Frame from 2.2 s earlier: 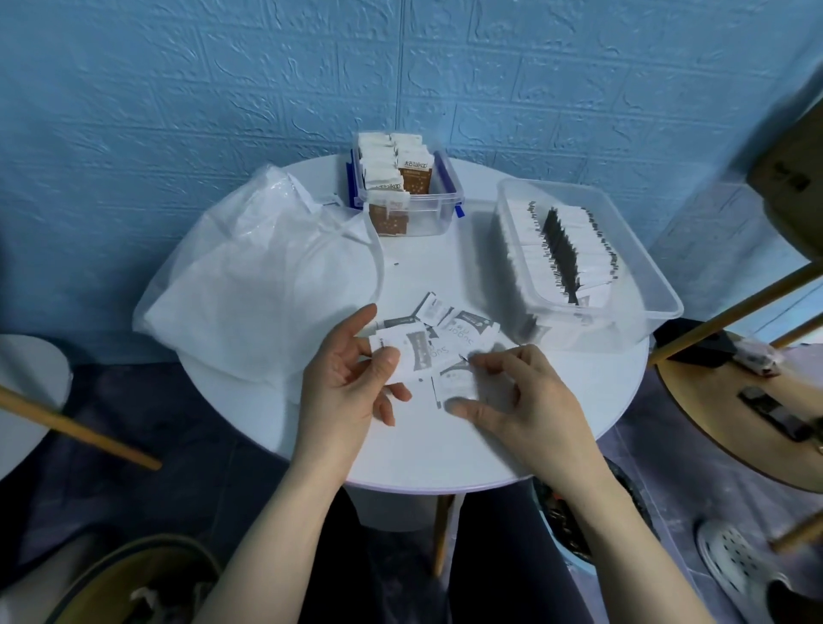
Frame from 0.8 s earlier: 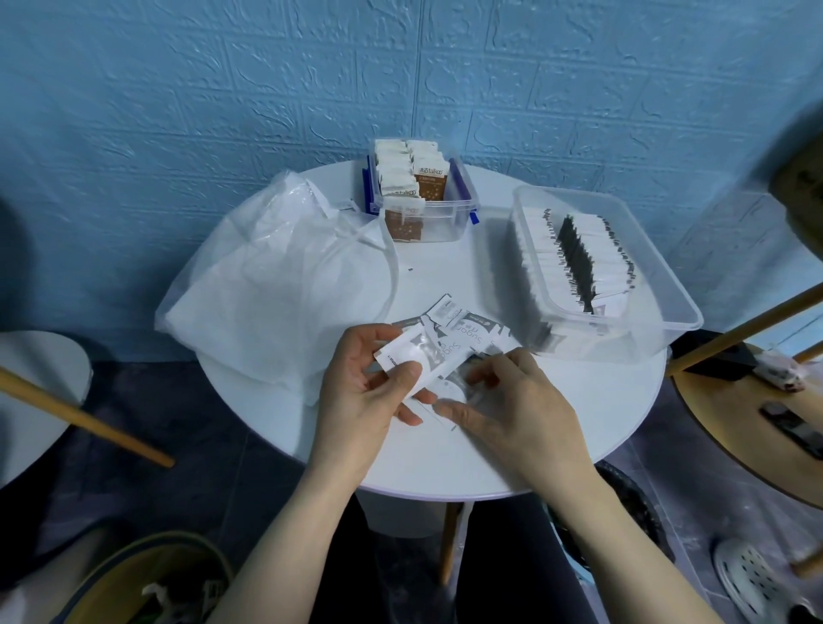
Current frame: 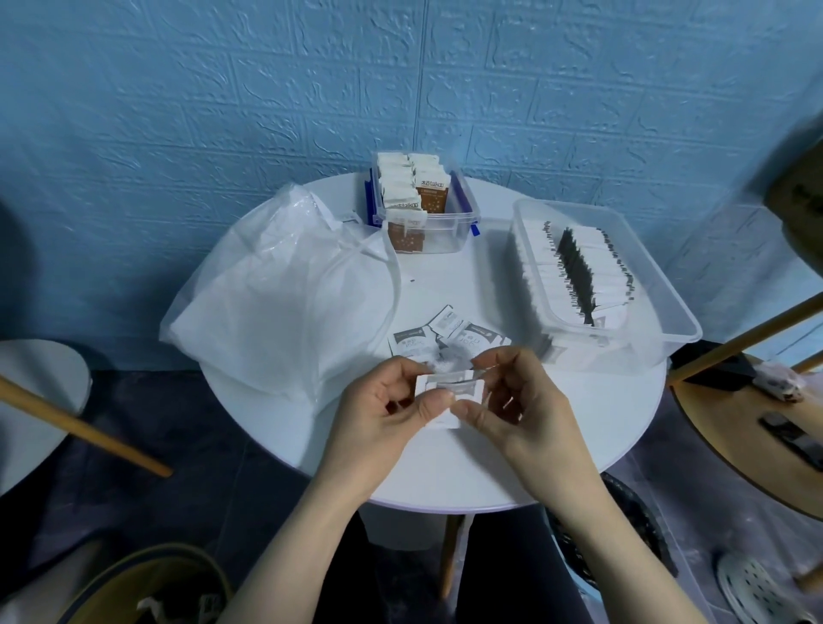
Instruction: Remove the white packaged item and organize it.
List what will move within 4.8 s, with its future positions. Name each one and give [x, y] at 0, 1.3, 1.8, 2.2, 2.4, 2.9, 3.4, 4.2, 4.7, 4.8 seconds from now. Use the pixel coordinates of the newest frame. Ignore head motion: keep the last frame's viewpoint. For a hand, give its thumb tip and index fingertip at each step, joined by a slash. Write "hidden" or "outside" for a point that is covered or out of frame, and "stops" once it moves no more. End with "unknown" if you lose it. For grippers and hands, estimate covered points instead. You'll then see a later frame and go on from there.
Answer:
stack of white sachets: [447, 392] [439, 393] [434, 388] [439, 391] [440, 394] [439, 388] stops
white sachet: [478, 340] [479, 344] [490, 368] [448, 393] hidden hidden hidden hidden hidden hidden
white sachet: hidden hidden hidden [487, 359] [485, 357] [510, 357] [469, 393] hidden hidden hidden
white sachet: hidden hidden hidden hidden hidden [486, 365] [486, 365] [486, 364] [487, 382] [484, 382]
left hand: [448, 395]/[441, 379] [441, 395]/[442, 372] [427, 382]/[440, 361] [443, 396]/[442, 368] [446, 403]/[449, 379] [437, 400]/[439, 372] [464, 414]/[448, 360] [440, 405]/[439, 369] [442, 401]/[440, 362] [442, 402]/[439, 362]
right hand: [453, 405]/[476, 372] [490, 351]/[489, 351] [493, 383]/[509, 400] [450, 406]/[473, 419] [484, 372]/[485, 358] [525, 353]/[517, 381] [475, 406]/[497, 413] [491, 380]/[492, 373] [478, 388]/[494, 342] [482, 388]/[498, 338]

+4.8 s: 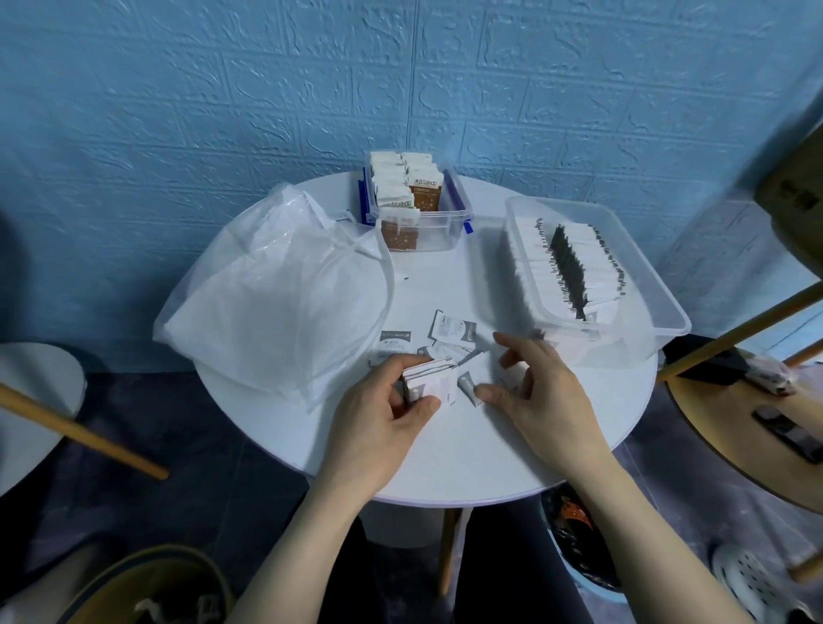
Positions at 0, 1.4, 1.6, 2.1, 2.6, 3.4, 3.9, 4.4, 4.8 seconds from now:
stack of white sachets: [430, 382] [413, 393] [411, 392] [410, 388] [407, 386] [412, 391] [410, 388] [416, 395] [417, 393]
white sachet: [453, 329] [447, 325] [443, 328] [443, 330] [437, 399] hidden hidden hidden hidden
white sachet: hidden hidden hidden [448, 360] [448, 360] [460, 360] [455, 405] hidden hidden
left hand: [436, 398]/[432, 358] [422, 406]/[418, 369] [417, 407]/[414, 370] [415, 404]/[412, 369] [427, 418]/[413, 362] [420, 412]/[412, 365] [428, 426]/[411, 367] [417, 416]/[416, 372] [419, 419]/[417, 374]
right hand: [476, 384]/[491, 335] [464, 336]/[460, 303] [456, 333]/[458, 324] [455, 336]/[429, 319] [442, 402]/[466, 396] [453, 380]/[448, 334] [465, 403]/[478, 402] [427, 339]/[434, 334] [388, 360]/[414, 332]

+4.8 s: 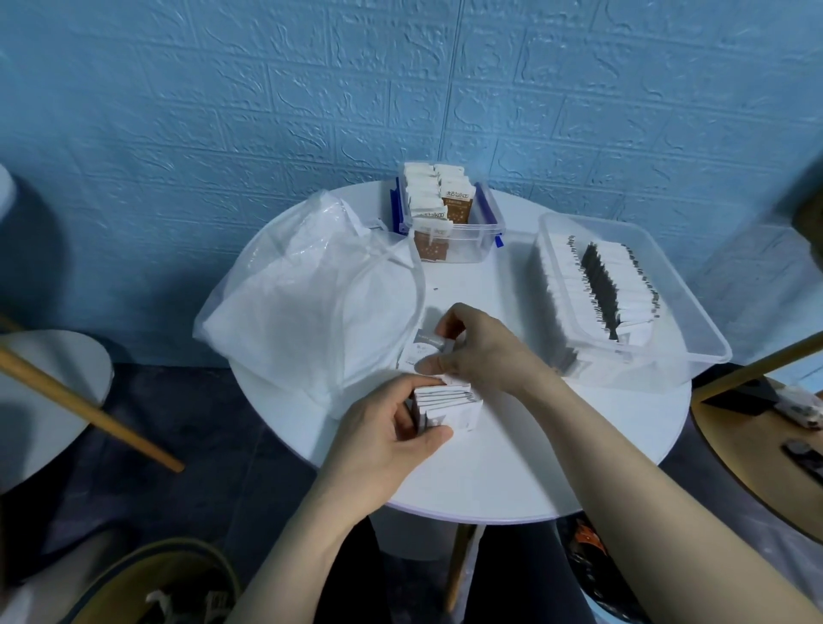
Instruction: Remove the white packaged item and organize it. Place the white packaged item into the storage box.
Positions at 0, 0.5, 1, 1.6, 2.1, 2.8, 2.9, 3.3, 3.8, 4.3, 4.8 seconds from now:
stack of white sachets: [447, 405] [471, 401] [472, 414] [439, 409] [437, 395] [499, 405] [503, 405] [500, 404] [510, 414] [594, 386] [671, 314]
white sachet: [424, 350] [521, 395] hidden hidden hidden hidden hidden hidden hidden hidden hidden
white sachet: [452, 369] [452, 369] [452, 369] [480, 363] [500, 411] hidden hidden hidden hidden hidden hidden
left hand: [448, 431]/[448, 386] [472, 428]/[479, 385] [481, 441]/[481, 390] [444, 440]/[442, 384] [438, 424]/[438, 373] [488, 439]/[500, 373] [498, 438]/[505, 366] [493, 438]/[497, 376] [496, 447]/[495, 396] [575, 419]/[563, 354] [665, 333]/[649, 286]
right hand: [417, 369]/[444, 343] [539, 393]/[516, 374] [512, 389]/[521, 390] [482, 366]/[502, 364] [501, 427]/[505, 379] [494, 441]/[522, 389] [494, 438]/[518, 389] [504, 435]/[517, 386] [502, 435]/[505, 389] [570, 408]/[563, 357] [655, 335]/[644, 291]

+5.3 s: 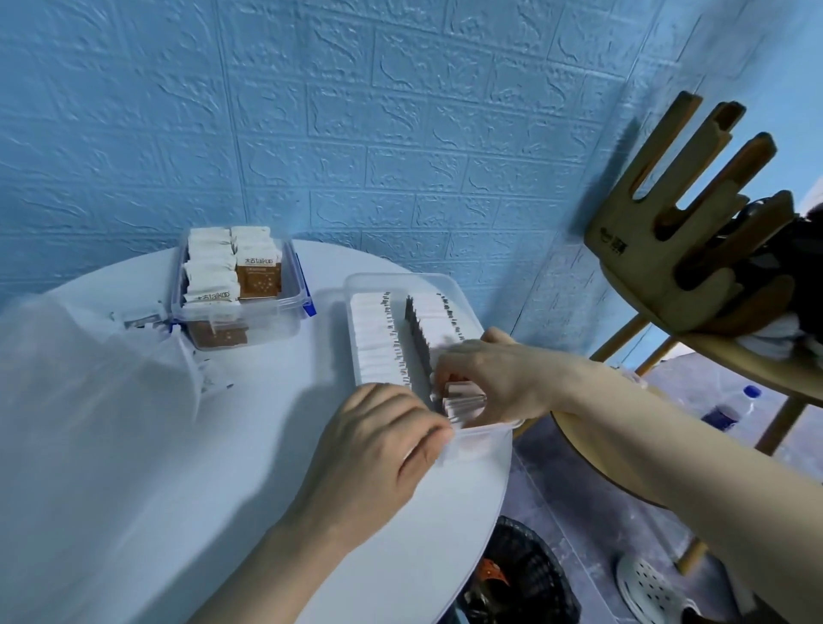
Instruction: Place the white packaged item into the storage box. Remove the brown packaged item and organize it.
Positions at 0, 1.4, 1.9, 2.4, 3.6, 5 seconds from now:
translucent white plastic bag: [77, 450] [77, 450] [77, 450] [77, 450] [77, 450] outside
left hand: [448, 422]/[442, 426] [445, 426]/[439, 429] [446, 429]/[440, 432] [446, 427]/[440, 433] [444, 428]/[439, 433] [122, 520]/[25, 438]
right hand: [452, 422]/[435, 385] [449, 429]/[425, 411] unknown

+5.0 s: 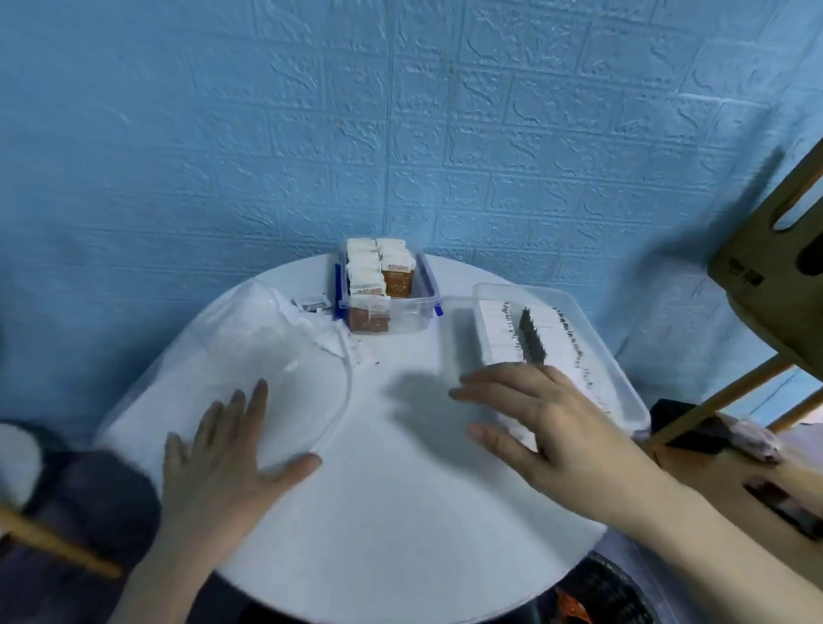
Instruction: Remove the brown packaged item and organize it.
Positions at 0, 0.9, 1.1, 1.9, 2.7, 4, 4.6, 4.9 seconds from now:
translucent white plastic bag: [231, 380] [157, 323] [159, 320] [226, 344] [225, 369] stops
small stack of white sachets: hidden hidden hidden [327, 462] [355, 471] [355, 483] [348, 466] [350, 468]
white sachet: hidden hidden hidden hidden [428, 470] [361, 490] hidden hidden
white sachet: hidden hidden hidden hidden [463, 484] hidden [414, 500] [413, 502]
brown and white sachets: hidden [248, 347] [250, 352] [316, 467] [334, 499] stops
left hand: [313, 443]/[255, 374] [214, 353]/[203, 309] [230, 347]/[211, 318] [313, 394]/[306, 359] [355, 469]/[337, 449] [328, 462]/[345, 463] [333, 459]/[331, 472] [337, 462]/[334, 470]
right hand: [469, 426]/[450, 399] [240, 338]/[277, 287] [244, 341]/[280, 314] [349, 460]/[346, 410] [455, 516]/[474, 452] [373, 483]/[383, 496] [422, 538]/[424, 452] [410, 551]/[400, 454]

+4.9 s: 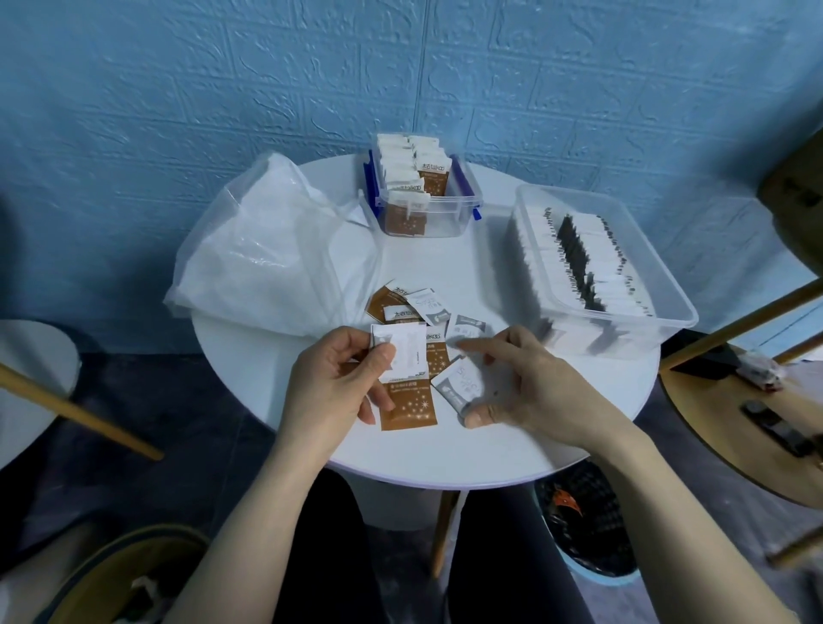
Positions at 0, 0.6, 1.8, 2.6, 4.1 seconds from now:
small stack of white sachets: [400, 351] [399, 350] [377, 340] [366, 329] [314, 323]
white sachet: [460, 383] [477, 361] hidden hidden hidden
white sachet: [468, 329] [468, 329] [424, 340] hidden hidden
left hand: [387, 346]/[385, 352] [386, 346]/[384, 352] [379, 342]/[377, 328] [364, 342]/[360, 320] [315, 327]/[308, 310]
right hand: [458, 423]/[447, 342] [474, 369]/[485, 368] [449, 327]/[458, 348] [436, 316]/[438, 299] [404, 304]/[406, 269]

